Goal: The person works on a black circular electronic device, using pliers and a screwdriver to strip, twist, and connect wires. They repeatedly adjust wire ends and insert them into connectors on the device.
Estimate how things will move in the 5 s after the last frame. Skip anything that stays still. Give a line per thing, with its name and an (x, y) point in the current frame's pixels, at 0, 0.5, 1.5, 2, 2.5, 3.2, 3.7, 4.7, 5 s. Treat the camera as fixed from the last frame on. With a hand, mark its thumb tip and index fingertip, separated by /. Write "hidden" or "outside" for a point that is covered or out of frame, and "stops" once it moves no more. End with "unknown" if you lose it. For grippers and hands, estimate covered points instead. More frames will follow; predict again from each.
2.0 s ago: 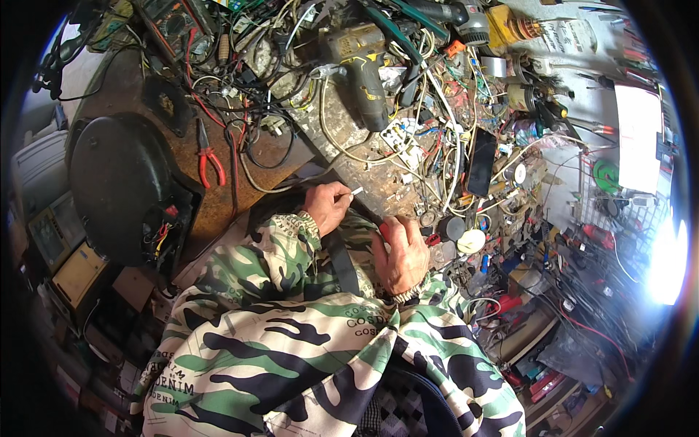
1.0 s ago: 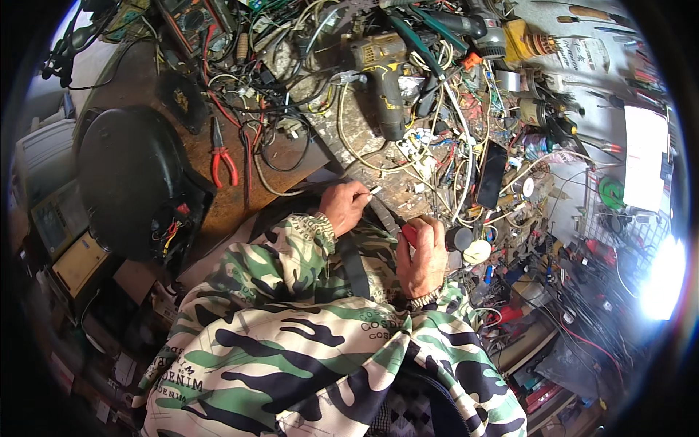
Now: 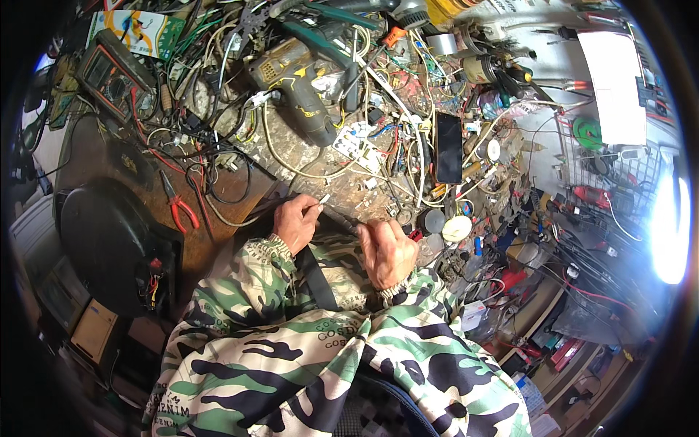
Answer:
red and black screwdriver: (352, 223) (352, 231) (341, 230) (344, 230) (350, 231) (347, 230) (382, 230) (225, 188) (230, 176)
short white-sleeved wire piece: (323, 200) (319, 200) (312, 196) (314, 197) (316, 198) (320, 199) (311, 202) (185, 254) (157, 263)
left hand: (319, 206)/(316, 207) (315, 207)/(313, 207) (307, 202)/(306, 202) (308, 204)/(307, 204) (311, 205)/(309, 205) (317, 206)/(315, 206) (309, 209)/(307, 208) (189, 274)/(189, 257) (160, 274)/(162, 265)
right hand: (361, 231)/(370, 226) (356, 232)/(367, 227) (341, 248)/(354, 231) (349, 239)/(360, 243) (349, 236)/(362, 232) (356, 237)/(365, 235) (401, 228)/(391, 233) (242, 188)/(239, 183) (232, 187)/(236, 179)

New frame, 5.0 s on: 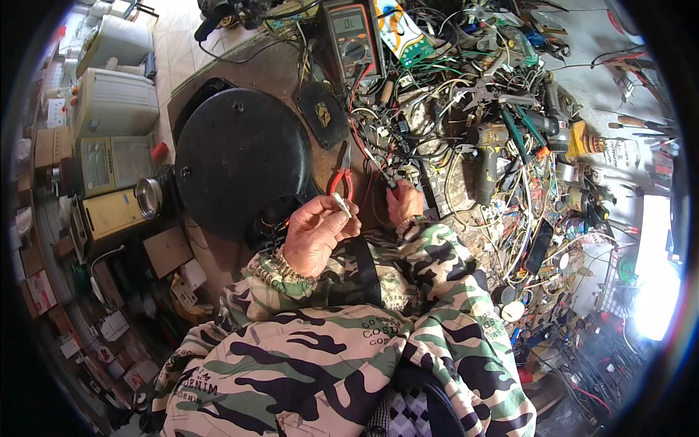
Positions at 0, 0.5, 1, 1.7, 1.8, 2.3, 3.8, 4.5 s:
red and black screwdriver: (391, 182) (455, 218) (453, 221) (465, 222) (464, 224) (457, 230) (451, 242) (456, 238)
short white-sleeved wire piece: (342, 204) (373, 202) (393, 216) (407, 230) (409, 233) (417, 232) (439, 245) hidden
left hand: (337, 214)/(346, 208) (370, 210)/(377, 201) (394, 227)/(399, 208) (413, 236)/(411, 221) (415, 240)/(413, 223) (423, 236)/(423, 223) (433, 246)/(435, 244) (440, 247)/(445, 240)
right hand: (388, 191)/(394, 187) (407, 234)/(409, 223) (412, 243)/(414, 232) (426, 240)/(427, 232) (427, 241)/(427, 232) (431, 240)/(432, 235) (444, 251)/(447, 254) (444, 248)/(448, 255)

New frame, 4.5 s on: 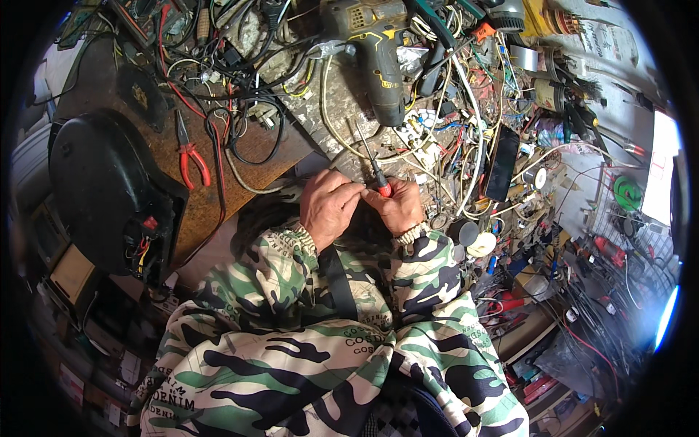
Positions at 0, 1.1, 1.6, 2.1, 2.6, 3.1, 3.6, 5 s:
red and black screwdriver: (378, 174) (403, 224) (408, 188) (362, 178) (450, 172) (379, 209) hidden (437, 227)
short white-sleeved wire piece: hidden hidden (366, 191) (360, 190) (355, 188) (349, 189) (325, 192) (395, 191)
left hand: (356, 195)/(359, 185) (361, 191)/(359, 186) (363, 192)/(362, 188) (353, 193)/(356, 186) (354, 191)/(343, 184) (344, 193)/(341, 188) (320, 199)/(319, 194) (389, 195)/(392, 186)
right hand: (364, 193)/(373, 200) (412, 240)/(419, 225) (419, 205)/(413, 198) (364, 196)/(370, 193) (429, 180)/(432, 186) (376, 214)/(380, 208) (343, 177)/(350, 165) (430, 222)/(430, 219)

